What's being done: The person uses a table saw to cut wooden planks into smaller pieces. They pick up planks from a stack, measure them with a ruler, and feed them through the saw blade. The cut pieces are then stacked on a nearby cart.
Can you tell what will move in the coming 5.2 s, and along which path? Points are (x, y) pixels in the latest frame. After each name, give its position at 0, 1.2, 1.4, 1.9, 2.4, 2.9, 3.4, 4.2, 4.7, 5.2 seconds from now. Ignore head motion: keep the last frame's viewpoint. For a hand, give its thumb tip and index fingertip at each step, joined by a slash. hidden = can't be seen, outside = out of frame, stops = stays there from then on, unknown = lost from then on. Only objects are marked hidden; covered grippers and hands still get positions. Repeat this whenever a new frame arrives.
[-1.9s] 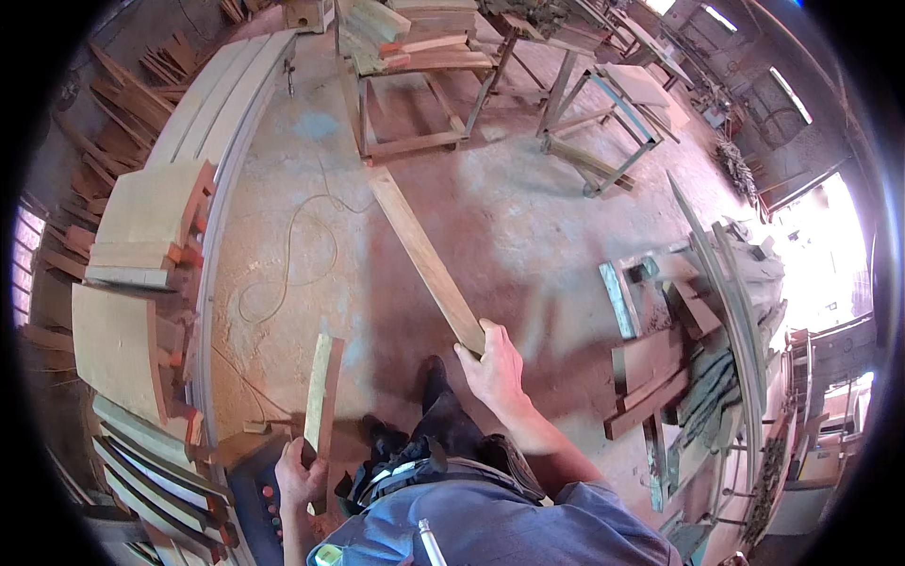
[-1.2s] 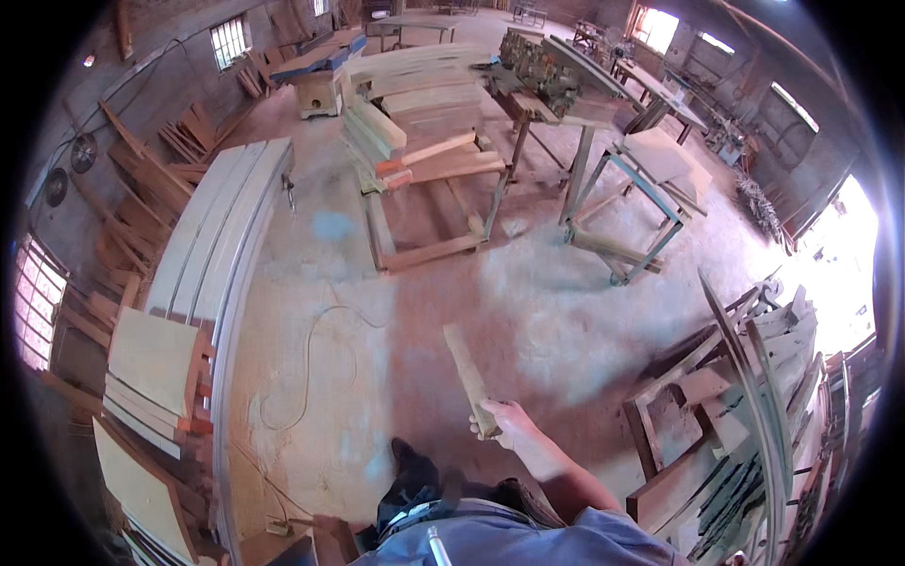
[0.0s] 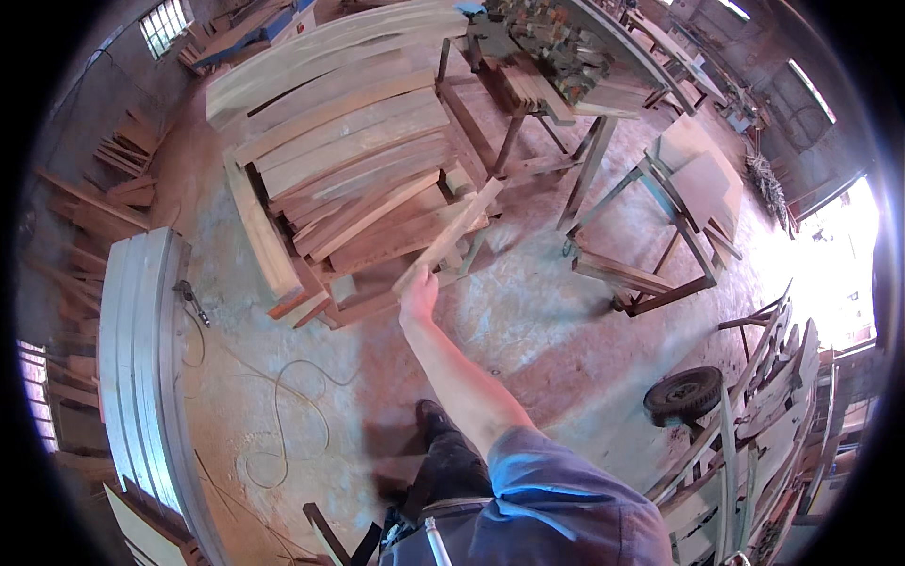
short thick wooden plank: (327, 535) (339, 563) outside outside outside outside outside hidden hidden hidden
left hand: (344, 524)/(345, 523) outside/(355, 565) outside outside outside outside outside unknown
right hand: (423, 264)/(414, 267) (428, 357)/(433, 364) (396, 447)/(405, 447) outside outside outside outside unknown

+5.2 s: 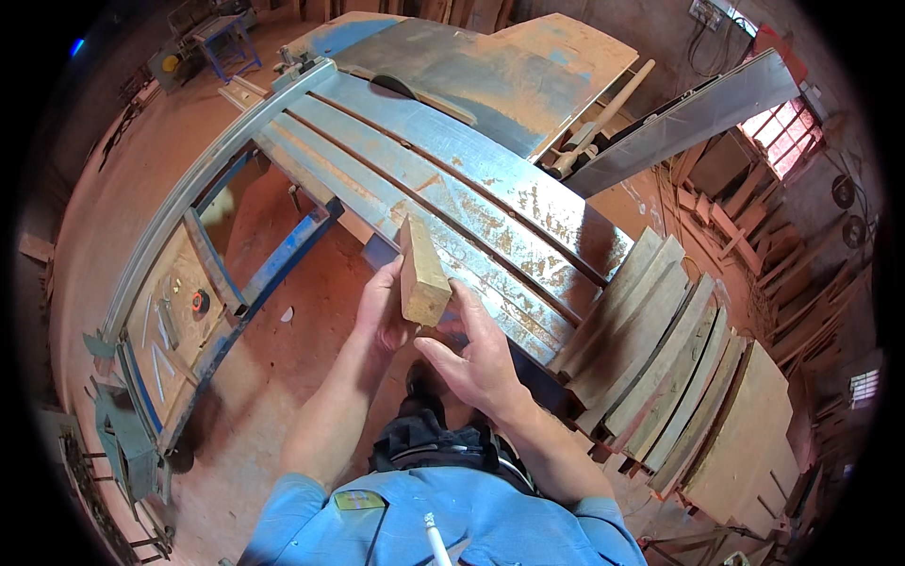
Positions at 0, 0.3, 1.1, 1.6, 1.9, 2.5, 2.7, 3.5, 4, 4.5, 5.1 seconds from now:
short thick wooden plank: (421, 269) (425, 268) (407, 230) (430, 236) (431, 231) (434, 236) (436, 239) (422, 235) (424, 213) (442, 191) (418, 176)
metal sliding saw table with fence: (452, 205) (452, 205) (452, 205) (449, 211) (452, 206) (450, 208) (451, 207) (443, 211) (441, 216) (442, 224) (435, 221)
left hand: (402, 253)/(432, 254) (404, 255)/(435, 256) (421, 272)/(415, 259) (285, 277)/(267, 264) (286, 277)/(268, 264) (286, 277)/(269, 263) (287, 277)/(270, 266) (287, 279)/(271, 267) (287, 281)/(270, 269) (288, 293)/(272, 280) (286, 279)/(273, 265)
right hand: (420, 343)/(451, 275) (423, 348)/(452, 277) (441, 312)/(459, 292) (470, 290)/(429, 301) (468, 283)/(418, 290) (481, 284)/(421, 285) (479, 284)/(424, 290) (433, 304)/(446, 304) (462, 284)/(477, 251) (481, 261)/(496, 232) (457, 241)/(472, 212)

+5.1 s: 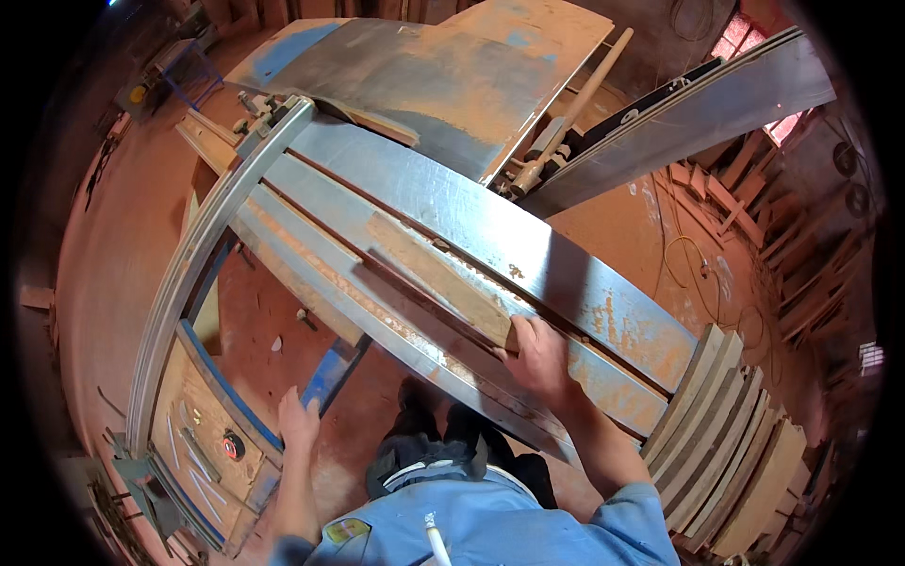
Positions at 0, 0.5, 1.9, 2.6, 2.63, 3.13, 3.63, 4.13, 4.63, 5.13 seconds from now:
short thick wooden plank: (441, 280) (398, 375) (336, 301) (390, 241) (392, 235) (422, 190) (411, 171) (398, 150) (382, 137) (367, 131)
metal sliding saw table with fence: (452, 286) (437, 268) (437, 268) (437, 268) (437, 268) (437, 268) (417, 264) (403, 259) (402, 268) (394, 268)
left hand: (313, 403)/(294, 388) (355, 361)/(354, 349) (317, 311)/(340, 301) (427, 276)/(425, 270) (429, 270)/(425, 263) (308, 364)/(308, 368) (328, 392)/(331, 403) (328, 397)/(330, 411) (333, 406)/(332, 415) (313, 415)/(313, 423)
right hand: (501, 353)/(513, 320) (489, 421)/(488, 395) (407, 391)/(415, 343) (455, 323)/(469, 288) (455, 314)/(470, 280) (484, 243)/(499, 223) (470, 219)/(484, 201) (455, 195)/(468, 176) (434, 178)/(447, 161) (415, 173)/(428, 155)

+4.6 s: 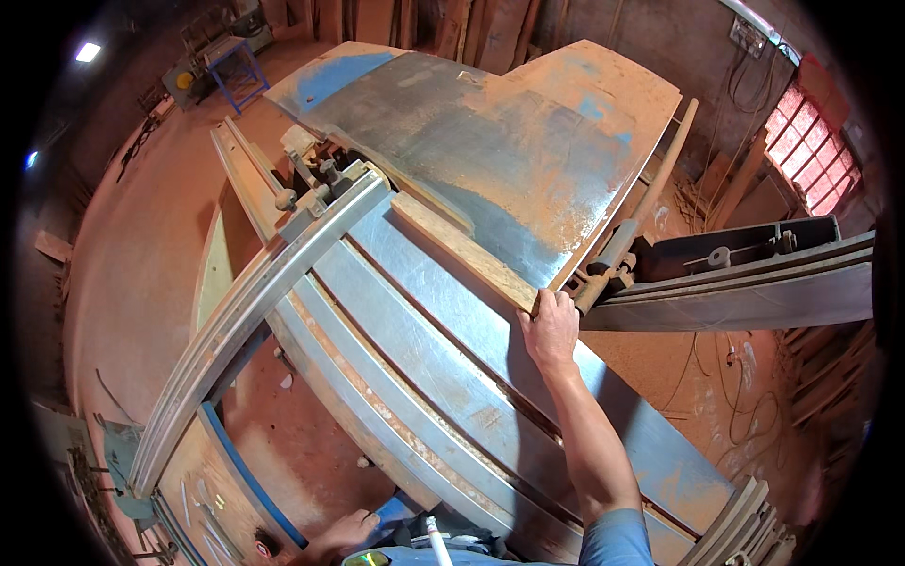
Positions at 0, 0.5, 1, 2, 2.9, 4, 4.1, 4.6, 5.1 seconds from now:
short thick wooden plank: (465, 250) (448, 242) (451, 246) (467, 245) (449, 251) (454, 247) stops
left hand: (377, 517)/(372, 519) (359, 529)/(356, 531) (408, 227)/(386, 217) unknown
right hand: (522, 314)/(540, 298) (502, 306)/(521, 289) (513, 323)/(531, 324) (505, 310)/(515, 323) (500, 307)/(508, 320) (506, 305)/(514, 319) stops

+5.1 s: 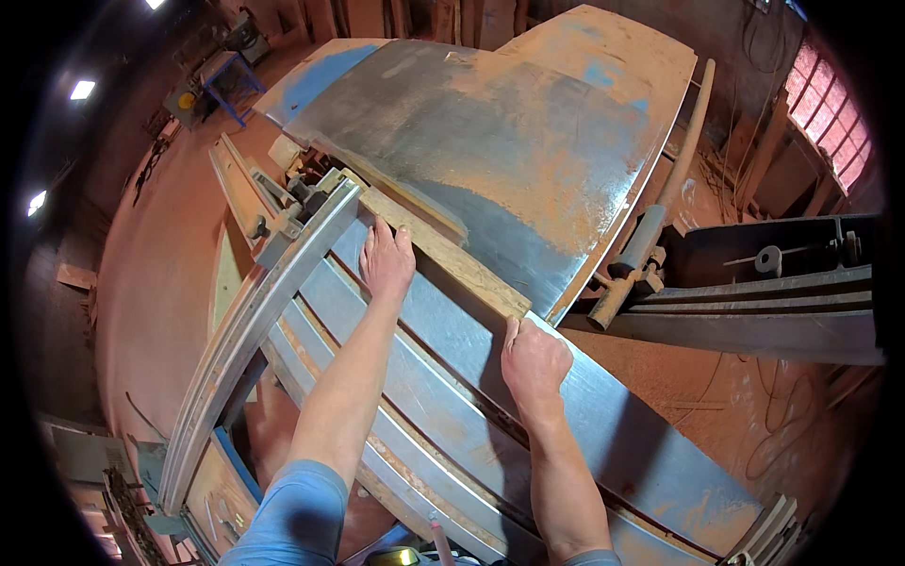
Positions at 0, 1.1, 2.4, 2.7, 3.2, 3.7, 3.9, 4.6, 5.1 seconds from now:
short thick wooden plank: (444, 253) (440, 252) (435, 243) (433, 241) (429, 239) (421, 236) (421, 235) (407, 227) (404, 224)
metal sliding saw table with fence: (452, 403) (452, 403) (452, 389) (450, 389) (448, 384) (442, 380) (443, 378) (434, 368) (429, 361)
right hand: (510, 320)/(520, 341) (504, 316)/(513, 338) (502, 306)/(514, 326) (500, 303)/(511, 323) (496, 299)/(507, 319) (489, 294)/(501, 313) (486, 291)/(498, 311) (472, 283)/(485, 304) (463, 276)/(476, 296)

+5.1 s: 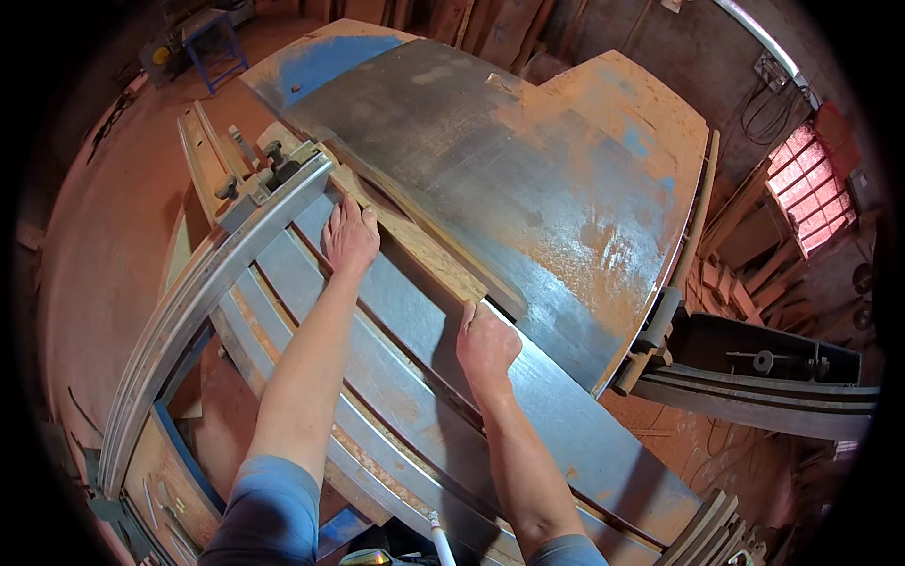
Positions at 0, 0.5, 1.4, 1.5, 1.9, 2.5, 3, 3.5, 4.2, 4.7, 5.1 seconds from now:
short thick wooden plank: (406, 232) (399, 227) (392, 222) (391, 221) (386, 221) (379, 218) (333, 251) (309, 379) (293, 557) (346, 562) outside
metal sliding saw table with fence: (413, 379) (408, 370) (403, 358) (401, 358) (399, 354) (400, 359) (400, 359) (446, 369) (457, 377) (486, 393) (486, 393)
left hand: (368, 210)/(346, 197) (363, 206)/(342, 194) (355, 201)/(335, 191) (354, 201)/(334, 191) (352, 199)/(333, 190) (379, 249)/(365, 232) (339, 282)/(359, 285) (295, 411)/(333, 414) outside outside outside
right hand: (466, 303)/(474, 323) (459, 295)/(467, 316) (444, 283)/(452, 304) (443, 282)/(451, 303) (438, 277)/(446, 297) (434, 267)/(443, 288) (367, 321)/(382, 333) (415, 441)/(426, 422) (410, 425)/(422, 411) (404, 550)/(402, 519) outside

